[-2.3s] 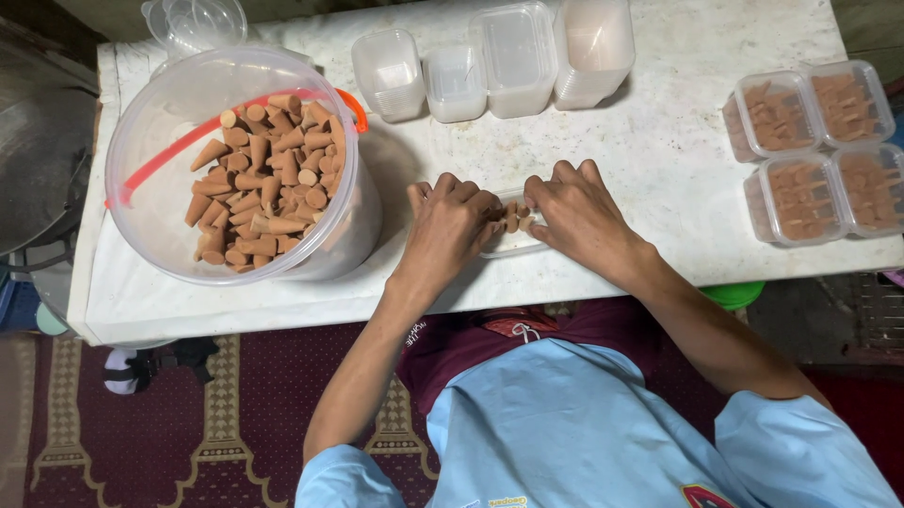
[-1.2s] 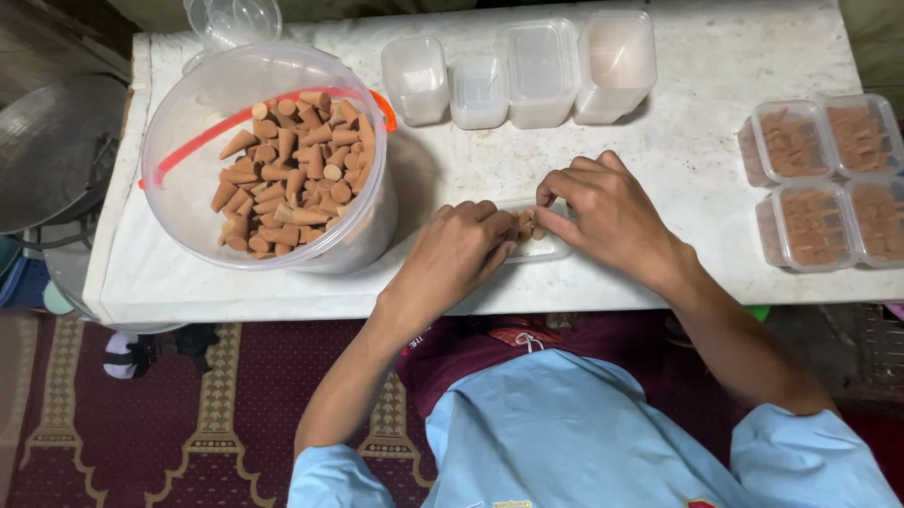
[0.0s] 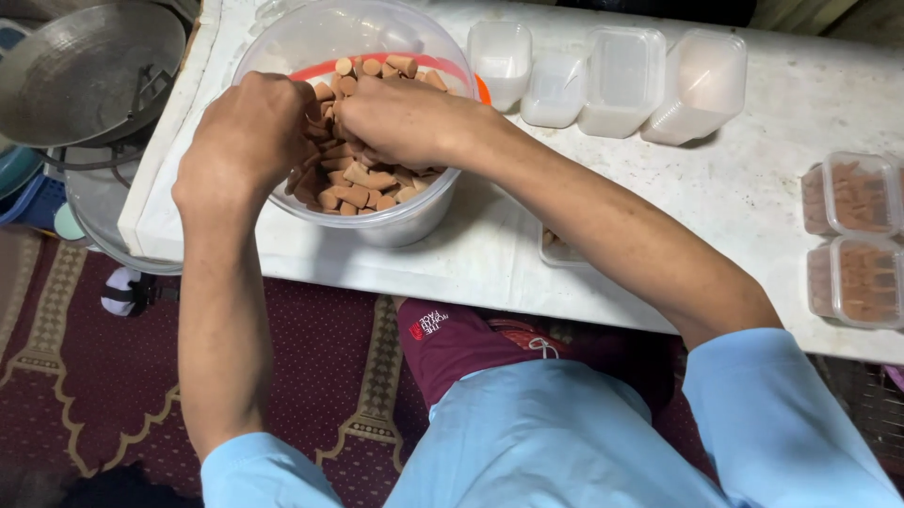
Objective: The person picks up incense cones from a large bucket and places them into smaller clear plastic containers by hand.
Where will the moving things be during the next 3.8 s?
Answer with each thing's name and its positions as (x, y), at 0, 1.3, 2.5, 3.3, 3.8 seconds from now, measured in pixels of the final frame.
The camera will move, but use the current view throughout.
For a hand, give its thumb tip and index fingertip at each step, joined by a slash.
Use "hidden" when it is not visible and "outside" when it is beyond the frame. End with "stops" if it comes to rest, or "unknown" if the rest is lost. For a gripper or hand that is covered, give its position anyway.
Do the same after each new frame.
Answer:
pale tan incense cone: hidden (451, 122) (596, 244) (576, 250) (574, 251)
brown incense cone: hidden (386, 137) (564, 245) hidden hidden
left hand: (263, 138)/(276, 139) (385, 141)/(378, 126) (556, 246)/(562, 243) (553, 250)/(552, 245) (554, 248)/(550, 244)
right hand: (378, 136)/(373, 139) (469, 111)/(470, 105) (607, 242)/(601, 239) (584, 251)/(582, 251) (582, 250)/(580, 250)

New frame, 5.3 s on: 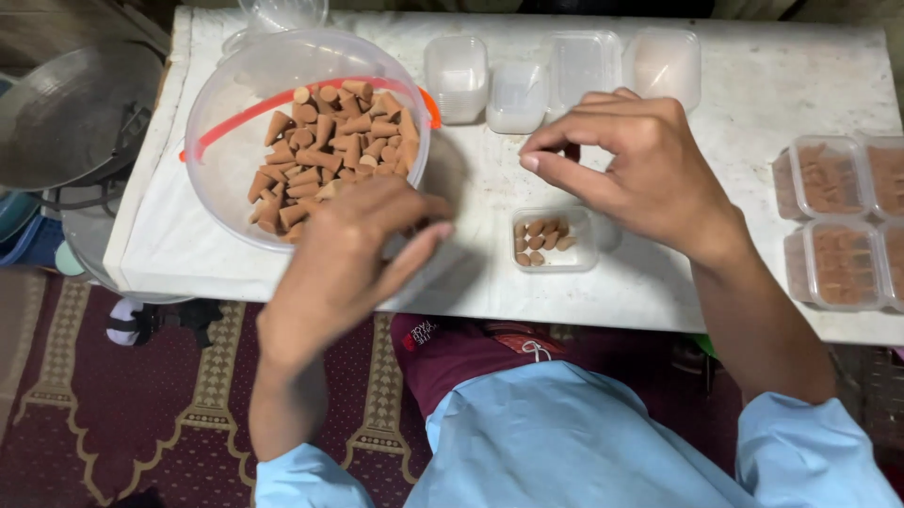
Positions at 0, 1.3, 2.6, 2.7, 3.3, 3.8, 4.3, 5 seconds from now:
brown incense cone: hidden (293, 135) (542, 233) (561, 238) hidden hidden hidden hidden
brown incense cone: hidden (357, 132) (587, 217) (591, 219) (572, 253) (566, 257) stops
left hand: (450, 229)/(447, 222) (298, 148)/(300, 124) (552, 235)/(545, 224) (556, 240)/(559, 233) (550, 255)/(555, 252) stops
right hand: (524, 155)/(527, 154) (380, 122)/(346, 124) (600, 225)/(594, 208) (613, 220)/(602, 214) (584, 256)/(582, 254) stops

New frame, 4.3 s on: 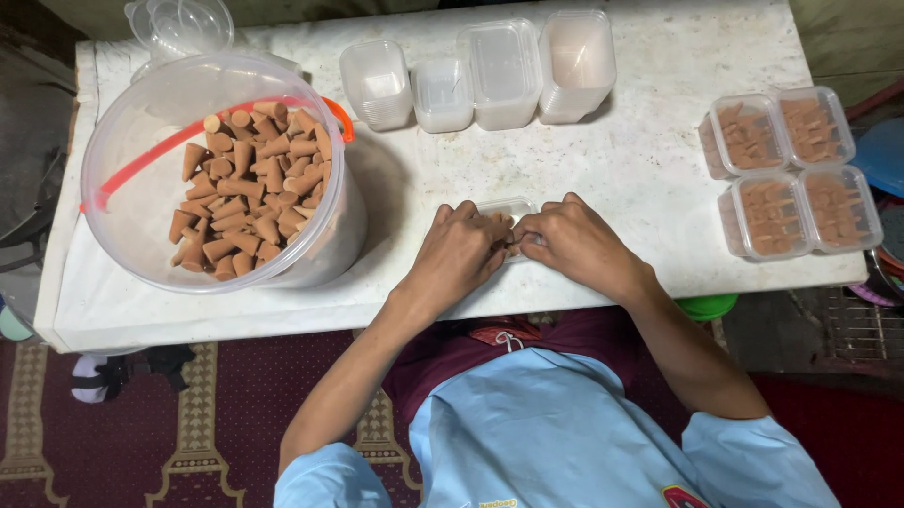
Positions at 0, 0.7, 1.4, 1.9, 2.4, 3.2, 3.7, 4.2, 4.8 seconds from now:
left hand: (503, 252)/(502, 243) (499, 248)/(497, 245) (473, 243)/(474, 234) (486, 252)/(481, 242) (341, 276)/(359, 241) (180, 197)/(190, 133) (202, 143)/(209, 133) (180, 125)/(193, 137) (187, 151)/(200, 137)
right hand: (520, 246)/(522, 245) (521, 245)/(524, 248) (517, 226)/(520, 222) (517, 236)/(523, 232) (423, 189)/(420, 173) (283, 138)/(291, 137) (276, 133)/(283, 134) (284, 126)/(279, 131) (280, 123)/(282, 135)

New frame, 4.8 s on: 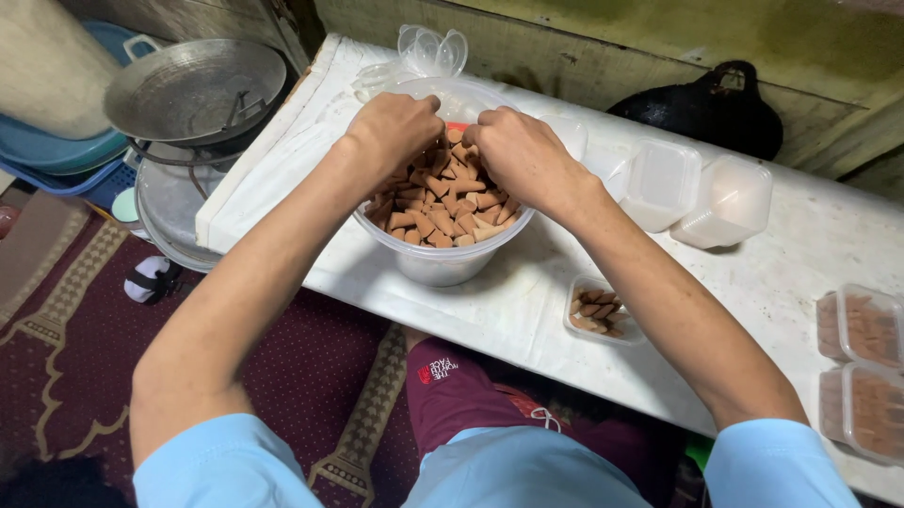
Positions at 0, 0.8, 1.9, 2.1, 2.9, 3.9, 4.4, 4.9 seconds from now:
brown incense cone: hidden hidden (356, 138) (355, 142) (606, 290) (602, 300) (603, 303) hidden
brown incense cone: hidden hidden (388, 176) (393, 171) (653, 274) (618, 298) (614, 300) (623, 300)
left hand: (402, 141)/(414, 135) (404, 130)/(423, 123) (351, 149)/(343, 134) (348, 143)/(341, 134) (593, 298)/(609, 285) (588, 305)/(591, 298) (589, 307)/(591, 299) (589, 299)/(600, 286)
right hand: (498, 151)/(495, 160) (488, 159)/(480, 152) (384, 190)/(368, 194) (403, 181)/(404, 176) (671, 286)/(663, 266) (629, 313)/(627, 305) (620, 313)/(621, 306) (657, 302)/(654, 288)

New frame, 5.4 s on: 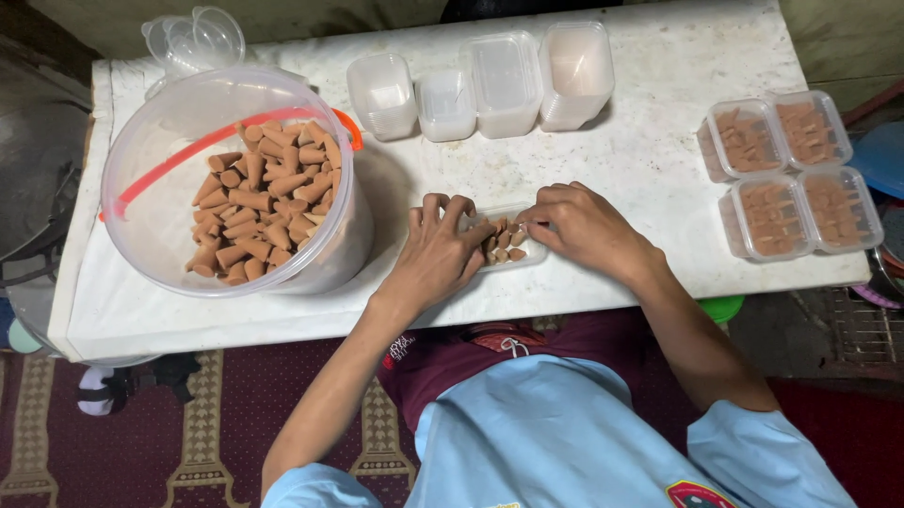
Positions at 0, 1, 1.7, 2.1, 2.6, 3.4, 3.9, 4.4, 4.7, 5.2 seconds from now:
brown incense cone: hidden hidden hidden hidden (262, 142) (296, 123) (302, 126) (474, 154) (549, 205) (532, 224)
brown incense cone: hidden hidden hidden hidden hidden hidden (273, 151) (370, 157) (490, 222) (511, 231)
left hand: (477, 250)/(487, 235) (459, 260)/(462, 256) (228, 168)/(251, 156) (252, 214)/(243, 179) (212, 155)/(245, 152) (322, 147)/(301, 139) (282, 172)/(257, 156) (396, 165)/(382, 160) (494, 223)/(499, 215) (507, 240)/(506, 226)
right hand: (525, 228)/(525, 224) (508, 204)/(500, 194) (283, 146)/(275, 138) (322, 136)/(321, 136) (301, 142)/(307, 139) (292, 136)/(301, 128) (298, 147)/(296, 127) (469, 171)/(468, 141) (553, 214)/(543, 194) (537, 229)/(534, 219)

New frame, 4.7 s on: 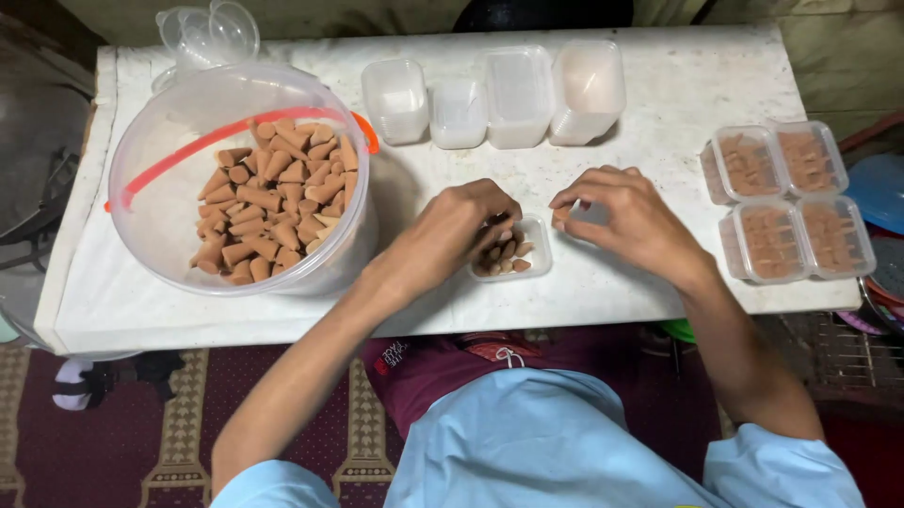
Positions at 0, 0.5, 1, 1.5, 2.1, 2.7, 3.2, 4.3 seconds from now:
brown incense cone: (561, 216) (541, 233) (535, 242) (530, 242) (531, 244) (528, 243) (519, 237) hidden
left hand: (508, 231)/(513, 223) (514, 248)/(514, 234) (513, 255)/(516, 239) (520, 248)/(524, 231) (517, 249)/(520, 232) (517, 243)/(512, 238) (490, 251)/(493, 240) (474, 285)/(503, 248)
right hand: (564, 225)/(555, 204) (545, 239)/(543, 229) (550, 245)/(552, 235) (539, 250)/(539, 237) (545, 246)/(540, 238) (543, 244)/(537, 234) (545, 231)/(544, 225) (514, 224)/(497, 189)

